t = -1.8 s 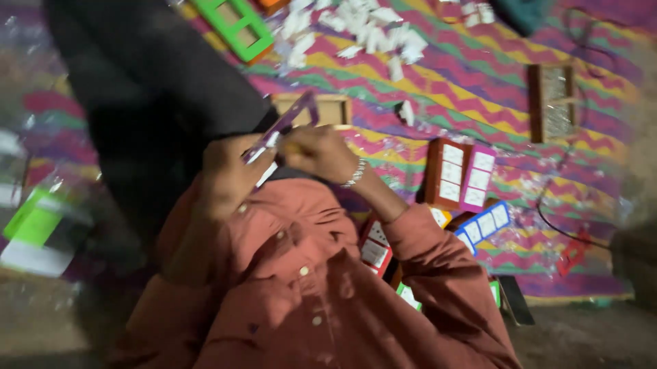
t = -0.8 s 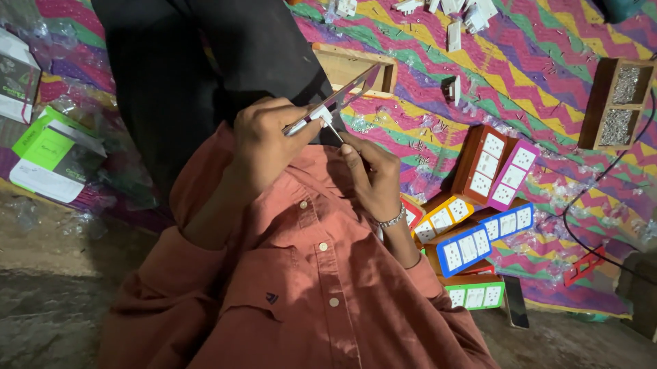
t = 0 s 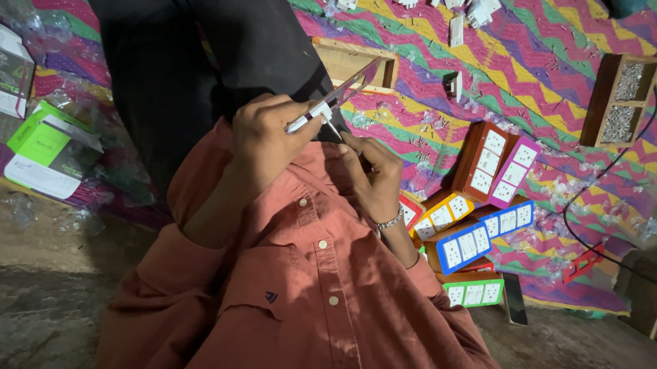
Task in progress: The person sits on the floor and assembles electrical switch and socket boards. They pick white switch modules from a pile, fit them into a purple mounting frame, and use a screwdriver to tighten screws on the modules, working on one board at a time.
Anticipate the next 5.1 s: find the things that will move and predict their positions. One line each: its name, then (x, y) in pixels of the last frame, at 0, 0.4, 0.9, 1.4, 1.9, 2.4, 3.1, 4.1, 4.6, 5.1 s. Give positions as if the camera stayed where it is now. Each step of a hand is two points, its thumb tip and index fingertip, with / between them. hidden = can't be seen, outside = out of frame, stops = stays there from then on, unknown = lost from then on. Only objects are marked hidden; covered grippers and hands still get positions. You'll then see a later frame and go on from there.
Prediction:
screwdriver: (340, 138) (342, 139) (344, 136) (343, 137) (350, 136) (340, 129) (308, 123) (316, 117) (325, 105) (320, 99)
white switch module: (321, 111) (323, 112) (325, 115) (326, 116) (327, 116) (321, 113) hidden hidden (311, 100) (309, 100)
left hand: (320, 114)/(315, 105) (321, 117)/(316, 106) (323, 119)/(320, 106) (324, 119)/(321, 107) (323, 121)/(319, 111) (315, 120)/(311, 122) (305, 116)/(303, 106) (306, 113)/(302, 107) stops
right hand: (344, 148)/(345, 135) (346, 151)/(348, 136) (348, 149)/(350, 135) (345, 147)/(341, 127) (345, 142)/(351, 138) (326, 123)/(326, 127) (314, 128)/(319, 114) (318, 125)/(321, 112) (315, 110)/(323, 111) (314, 107)/(322, 108)

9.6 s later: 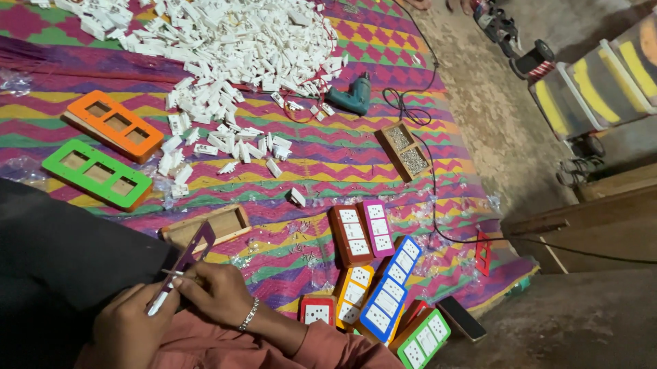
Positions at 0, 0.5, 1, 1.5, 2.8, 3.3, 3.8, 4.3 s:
purple mounting frame with socket: (182, 266) (178, 267) (178, 266) (178, 267) (177, 273) (176, 276) (167, 277) (174, 276)
screwdriver: (183, 275) (180, 274) (179, 274) (189, 274) (189, 282) (305, 253) (327, 269) (330, 254)
white switch module: (172, 281) (168, 280) (171, 279) (171, 280) (176, 283) (298, 253) (324, 274) hidden
left hand: (174, 290)/(168, 287) (172, 292)/(163, 285) (174, 291)/(166, 286) (171, 290)/(163, 283) (174, 289)/(168, 280) (166, 294)/(163, 298) (155, 294)/(147, 299) (147, 302)/(157, 288)
right hand: (179, 284)/(187, 281) (175, 287)/(185, 278) (173, 285)/(189, 283) (184, 282)/(189, 281) (181, 296)/(184, 273) (298, 264)/(308, 264) (325, 280)/(333, 278) (323, 263)/(330, 262)

